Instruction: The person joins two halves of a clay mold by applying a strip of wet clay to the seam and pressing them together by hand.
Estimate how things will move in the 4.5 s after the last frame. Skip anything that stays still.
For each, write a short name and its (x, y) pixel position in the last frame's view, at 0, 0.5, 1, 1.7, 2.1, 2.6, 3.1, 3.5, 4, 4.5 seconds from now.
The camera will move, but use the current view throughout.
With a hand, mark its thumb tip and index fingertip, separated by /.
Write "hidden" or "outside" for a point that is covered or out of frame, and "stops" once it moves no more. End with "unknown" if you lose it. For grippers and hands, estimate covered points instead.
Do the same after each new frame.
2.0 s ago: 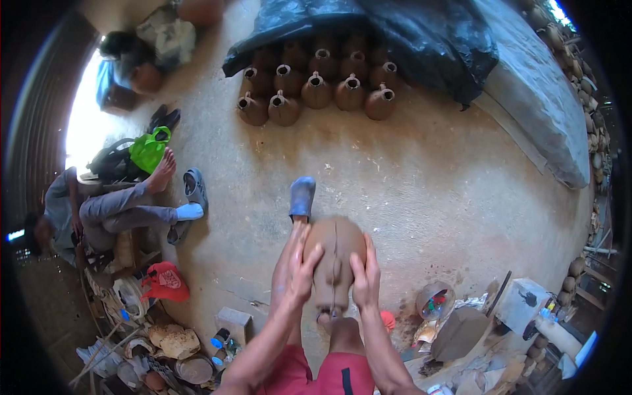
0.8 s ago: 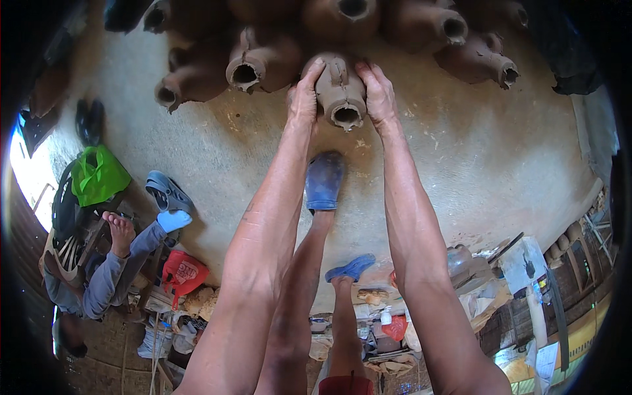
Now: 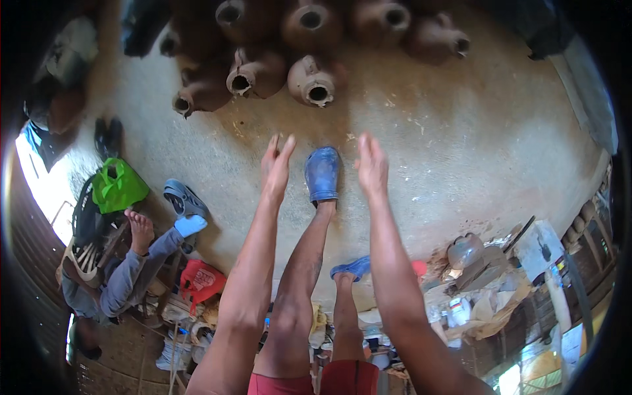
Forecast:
orange cloth powder pouch: (418, 269) (418, 269) (418, 269) (418, 269) (418, 269) (418, 269) (416, 240) (426, 268) (403, 294) (404, 287)
stained plaster mold half: (389, 296) (389, 296) (389, 296) (389, 296) (389, 296) (389, 296) (389, 293) (401, 286) stops
left hand: (291, 139)/(275, 135) (245, 270)/(237, 253) (337, 324)/(331, 305) (392, 327)/(387, 315) (375, 342)/(370, 335) (379, 323)/(373, 316) (387, 296)/(378, 291) (393, 286)/(388, 279) (392, 284)/(397, 278) (394, 283)/(398, 279)
right hand: (360, 137)/(365, 135) (364, 293)/(361, 288) (350, 341)/(347, 339) (364, 357)/(361, 356) (404, 338)/(403, 337) (425, 307)/(429, 301) (413, 266)/(421, 260) (422, 291)/(427, 292) (403, 297)/(405, 296) (404, 298)/(407, 298)

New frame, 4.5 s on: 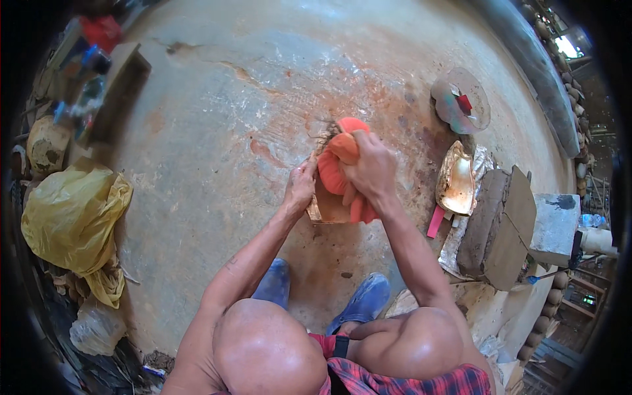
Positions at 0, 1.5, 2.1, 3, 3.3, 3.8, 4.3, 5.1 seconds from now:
orange cloth powder pouch: (343, 163) (442, 185) (479, 186) (432, 174) (406, 113) (393, 100) stops
stained plaster mold half: (333, 188) (345, 183) stops
stained plaster mold half: (456, 180) (440, 169) (428, 196) (424, 200) (423, 200) (419, 197) (410, 206) (413, 211)
left hand: (316, 155)/(327, 162) (435, 161)/(423, 151) (419, 186)/(408, 170) (413, 186)/(402, 176) (414, 195)/(403, 178) (401, 203)/(395, 177) (391, 211)/(386, 185) (395, 215)/(387, 187)
right hand: (347, 148)/(358, 133) (453, 179)/(465, 176) (488, 190)/(500, 183) (450, 164)/(458, 164) (432, 108)/(442, 107) (486, 234)/(500, 231) (496, 269)/(488, 286) (508, 271)/(515, 297)

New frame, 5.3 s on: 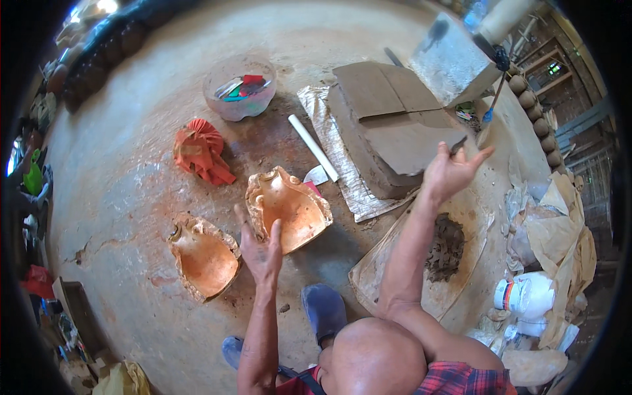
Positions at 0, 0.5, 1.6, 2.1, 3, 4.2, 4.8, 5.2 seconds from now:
wet clay slab: (410, 143) (348, 226) (295, 218) (291, 216) (293, 219) stops
wet clay slab: (368, 90) (368, 90) (368, 90) (368, 90) (368, 90) (369, 99) (374, 93) (381, 87)
left hand: (278, 220)/(242, 206) (344, 215)/(341, 187) (283, 227)/(260, 209) (280, 218)/(250, 197) (274, 210)/(253, 190) (275, 248)/(235, 219) (242, 238)/(201, 205) (212, 247)/(185, 187)
right hand: (442, 146)/(488, 150) (358, 231)/(381, 169) (311, 203)/(312, 183) (306, 209)/(307, 182) (298, 201)/(295, 169) (346, 67)/(352, 68) (374, 71)/(371, 62) (402, 65)/(395, 55)

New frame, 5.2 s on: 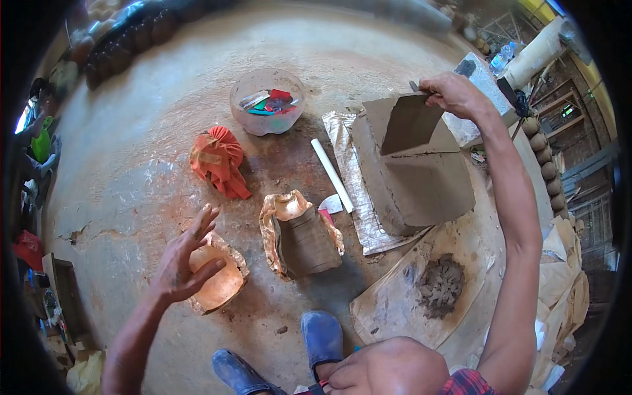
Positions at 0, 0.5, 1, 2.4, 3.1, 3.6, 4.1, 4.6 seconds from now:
stained plaster mold half: (215, 274) (215, 274) (215, 274) (215, 274) (206, 260) (212, 269) (222, 281) (223, 286)
wet clay slab: (409, 123) (178, 212) (205, 267) (214, 268) (218, 268) (222, 277) (232, 290) (228, 298)
left hand: (223, 264)/(202, 199) (147, 242)/(186, 233) (185, 269)/(178, 258) (208, 274)/(184, 244) (205, 270)/(183, 244) (201, 267)/(185, 259) (217, 290)/(196, 281) (202, 291)/(204, 279)
right hand: (432, 104)/(426, 92) (200, 149)/(179, 141) (233, 226)/(217, 232) (221, 254)/(210, 222) (228, 253)/(215, 222) (227, 257)/(229, 225) (206, 280)/(176, 249) (202, 281)/(197, 244)

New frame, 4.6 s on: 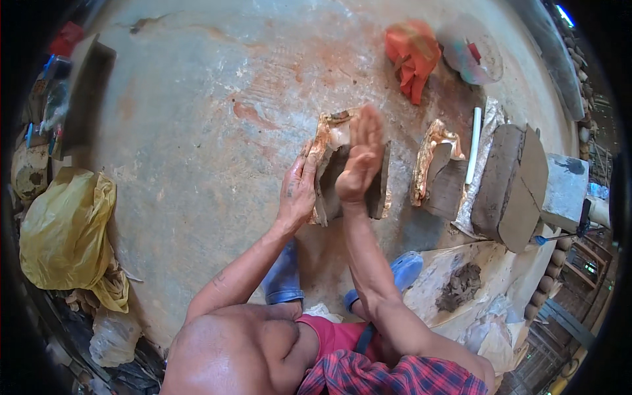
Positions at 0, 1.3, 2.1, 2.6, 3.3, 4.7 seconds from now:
wet clay slab: (346, 183) (353, 182) (341, 180) (348, 175) (359, 177) (308, 164)
left hand: (315, 156)/(314, 142) (321, 163)/(320, 151) (295, 159)/(306, 177) (299, 156)/(310, 171) (312, 152)/(318, 169) (296, 151)/(293, 92)
right hand: (371, 155)/(372, 108) (416, 172)/(380, 148) (369, 163)/(347, 190) (374, 173)/(348, 197) (372, 131)/(377, 84) (475, 182)/(474, 178)

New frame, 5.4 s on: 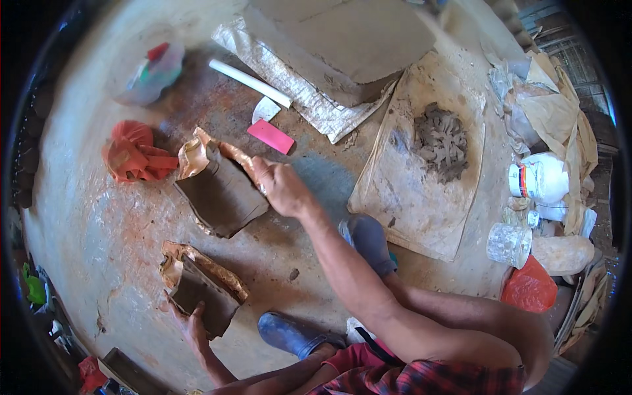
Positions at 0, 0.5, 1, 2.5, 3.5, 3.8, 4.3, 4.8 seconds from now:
stained plaster mold half: (202, 283) (210, 278) (210, 273) (203, 281) (216, 284) (216, 286) (219, 282) (221, 290)
stained plaster mold half: (221, 181) (206, 178) stops
wet clay slab: (205, 299) (216, 289) (223, 278) (213, 283) (214, 281) (214, 283) (218, 283) (213, 283)
flat pink scraper: (271, 136) (263, 132) (191, 210) (210, 308) (186, 249) (187, 254) (203, 284) (220, 301)
small strip of wet clay: hidden hidden hidden (192, 306) (201, 317) (203, 311) (206, 307) (198, 308)
left hand: (204, 303)/(170, 289) (210, 299)/(180, 285) (205, 293)/(182, 289) (188, 307)/(185, 298) (203, 320)/(190, 314) (207, 298)/(192, 296) (211, 293)/(203, 292) (202, 294)/(199, 296)
right hand: (262, 154)/(261, 173) (271, 136)/(274, 122) (229, 207)/(198, 200) (220, 293)/(216, 291) (196, 241)/(197, 234) (196, 245)/(198, 242) (209, 272)/(209, 273) (221, 287)/(219, 283)

